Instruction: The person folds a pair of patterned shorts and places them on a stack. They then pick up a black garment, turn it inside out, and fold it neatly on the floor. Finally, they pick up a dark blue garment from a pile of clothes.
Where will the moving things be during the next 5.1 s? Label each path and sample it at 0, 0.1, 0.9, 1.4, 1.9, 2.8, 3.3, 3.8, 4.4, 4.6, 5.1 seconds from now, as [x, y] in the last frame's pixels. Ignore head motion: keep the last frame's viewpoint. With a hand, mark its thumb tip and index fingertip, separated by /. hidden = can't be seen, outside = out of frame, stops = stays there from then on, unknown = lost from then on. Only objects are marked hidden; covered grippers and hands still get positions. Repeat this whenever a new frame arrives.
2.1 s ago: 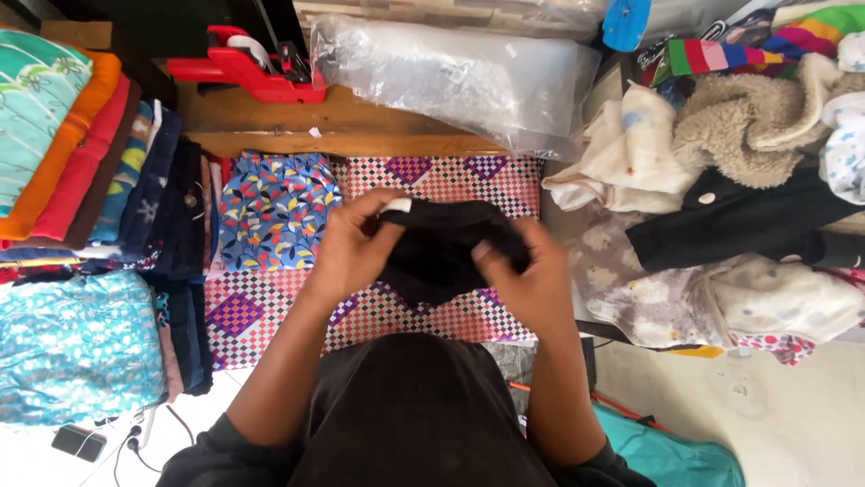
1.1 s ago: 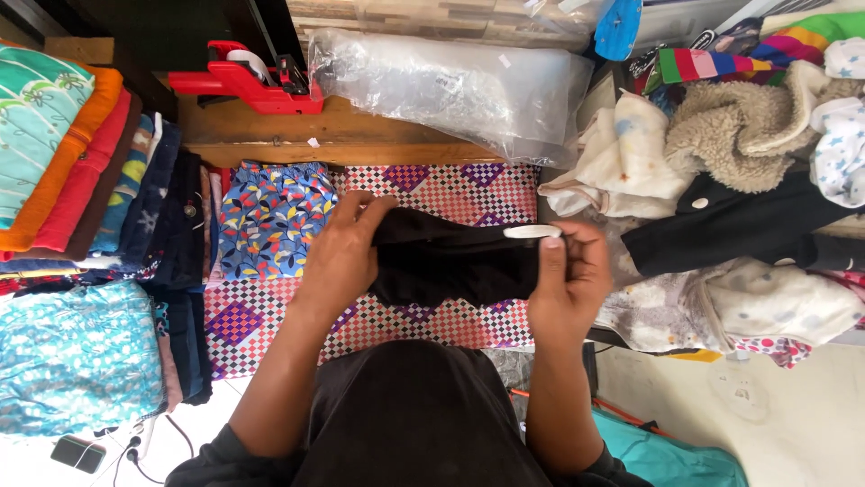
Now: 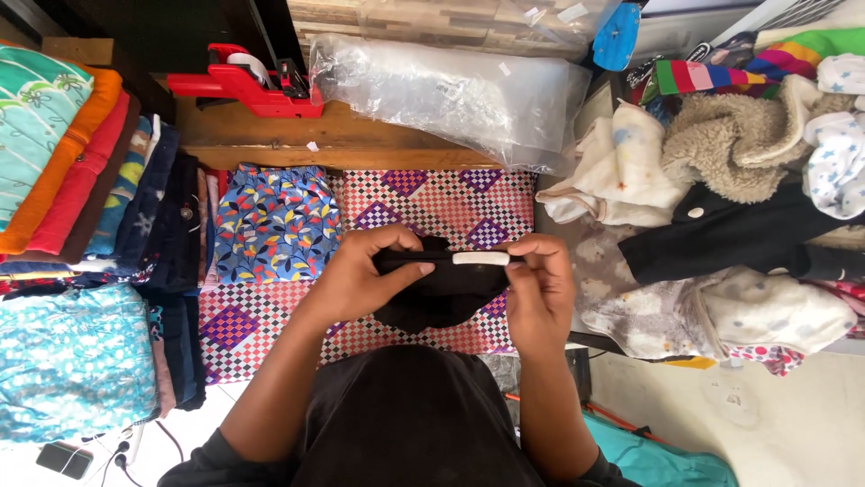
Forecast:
black garment: [439, 287] [440, 285] [431, 286] [431, 279] [428, 283] [441, 276] [443, 274] [459, 270] [410, 286] [400, 293] [420, 271]
left hand: [426, 265]/[426, 259] [423, 272]/[423, 269] [416, 262]/[416, 258] [424, 269]/[433, 277] [425, 273]/[437, 268] [406, 253]/[408, 232] [376, 249]/[414, 223] [389, 249]/[393, 249] [365, 232]/[416, 253] [404, 270]/[418, 228] [409, 279]/[413, 272]
right hand: [520, 262]/[523, 255] [530, 260]/[522, 262] [480, 259]/[476, 250] [445, 280]/[460, 245] [455, 281]/[454, 270] [497, 258]/[488, 244] [506, 257]/[497, 246] [538, 251]/[528, 241] [456, 274]/[445, 249] [418, 281]/[411, 241] [462, 243]/[458, 229]

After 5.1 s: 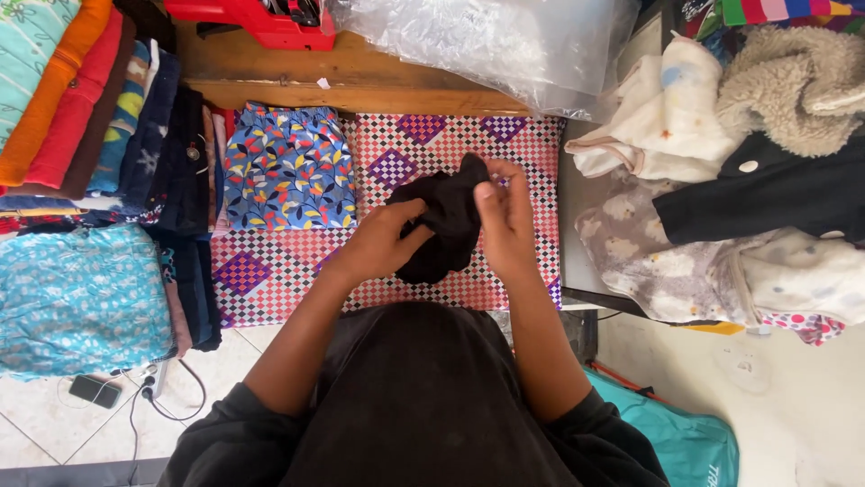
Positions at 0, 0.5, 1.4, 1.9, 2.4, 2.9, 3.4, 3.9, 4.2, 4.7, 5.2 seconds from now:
black garment: [439, 221] [397, 211] [438, 198] [444, 208] [423, 217] [422, 195] [437, 208] [407, 207] [417, 218] [423, 223] [434, 214]
left hand: [427, 230]/[431, 222] [322, 149]/[341, 159] [412, 193]/[426, 153] [407, 164]/[381, 209] [422, 212]/[435, 190] [369, 145]/[388, 170] [441, 222]/[401, 145] [331, 128]/[358, 159] [368, 147]/[397, 153] [412, 163]/[384, 140] [435, 196]/[432, 223]
right hand: [487, 192]/[482, 176] [445, 225]/[442, 220] [496, 196]/[467, 188] [508, 218]/[479, 192] [488, 219]/[468, 168] [507, 184]/[523, 196] [470, 193]/[490, 212] [464, 226]/[462, 218] [472, 165]/[490, 129] [468, 203]/[451, 211] [527, 170]/[511, 183]

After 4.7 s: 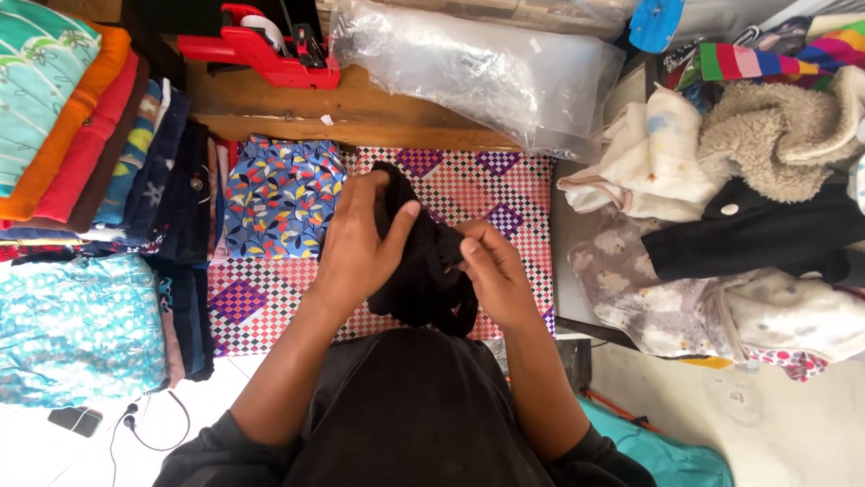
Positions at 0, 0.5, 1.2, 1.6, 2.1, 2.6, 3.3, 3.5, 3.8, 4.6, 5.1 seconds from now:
black garment: [423, 261] [433, 254] [437, 273] [438, 255] [430, 261] [432, 254] [428, 260] [430, 261] [429, 255] [432, 258] [439, 269]
left hand: [413, 204]/[387, 182] [435, 237]/[431, 262] [426, 226]/[422, 244] [456, 256]/[441, 259] [414, 221]/[423, 233] [455, 254]/[445, 243] [409, 221]/[419, 231] [407, 219]/[417, 228] [443, 251]/[436, 254] [397, 210]/[412, 225] [417, 218]/[412, 220]
right hand: [466, 242]/[450, 250] [522, 212]/[507, 223] [473, 237]/[467, 254] [487, 222]/[473, 242] [448, 246]/[452, 249] [468, 232]/[458, 244] [451, 256]/[455, 259] [464, 247]/[463, 251] [469, 238]/[467, 232] [438, 265]/[485, 194] [475, 237]/[469, 232]

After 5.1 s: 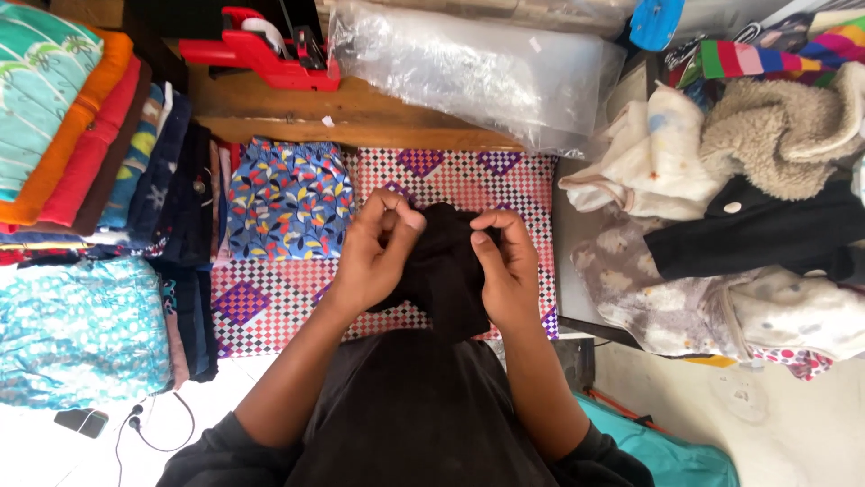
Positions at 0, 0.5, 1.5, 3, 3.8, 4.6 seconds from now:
black garment: [441, 268] [442, 250] [435, 256] [444, 263] stops
left hand: [418, 216]/[413, 219] [444, 272]/[437, 260] [407, 217]/[419, 229] [416, 230]/[434, 232] [426, 247]/[440, 246] [428, 244]/[437, 229]
right hand: [476, 235]/[471, 230] [490, 223]/[495, 210] [499, 233]/[497, 227] [445, 259]/[452, 229] [476, 242]/[480, 200] [468, 240]/[474, 213]

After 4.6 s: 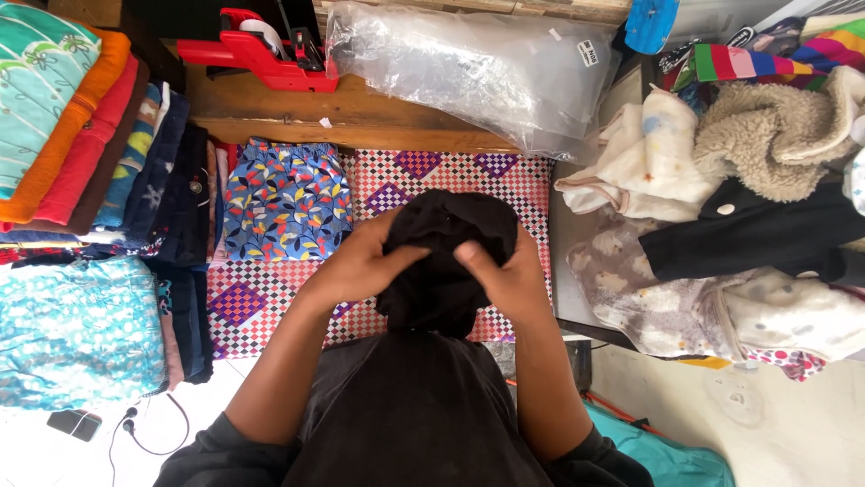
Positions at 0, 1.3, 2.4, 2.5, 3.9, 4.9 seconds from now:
left hand: [425, 242]/[434, 227] [445, 266]/[463, 240] [404, 231]/[409, 210] [433, 249]/[435, 226] [431, 238]/[428, 223] [411, 218]/[423, 215]
right hand: [465, 238]/[471, 212] [436, 269]/[481, 190] [498, 265]/[506, 223] [450, 269]/[465, 207] [444, 271]/[445, 265] [475, 254]/[473, 262]

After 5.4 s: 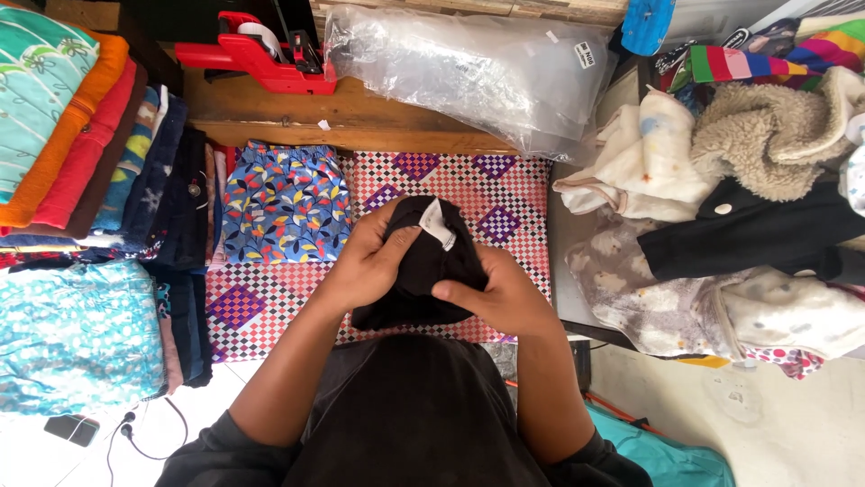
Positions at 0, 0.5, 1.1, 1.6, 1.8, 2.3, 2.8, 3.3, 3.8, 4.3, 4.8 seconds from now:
black garment: [422, 266] [431, 269] [430, 261] [431, 267] [433, 264] [394, 264] [405, 276] [411, 256] [403, 240] [413, 240] [405, 252]
left hand: [415, 216]/[437, 217] [428, 260]/[439, 236] [419, 240]/[431, 210] [419, 248]/[441, 235] [415, 271]/[437, 229] [380, 333]/[388, 305] [413, 257]/[432, 227] [380, 217]/[371, 233] [338, 231]/[337, 239] [370, 289]/[360, 232] [310, 260]/[311, 234]
right hand: [448, 288]/[444, 280] [470, 240]/[458, 240] [464, 255]/[458, 263] [436, 278]/[444, 262] [460, 253]/[470, 239] [468, 302]/[461, 290] [425, 294]/[445, 280] [461, 243]/[462, 238] [464, 270]/[458, 250] [509, 254]/[501, 247] [510, 288]/[500, 264]

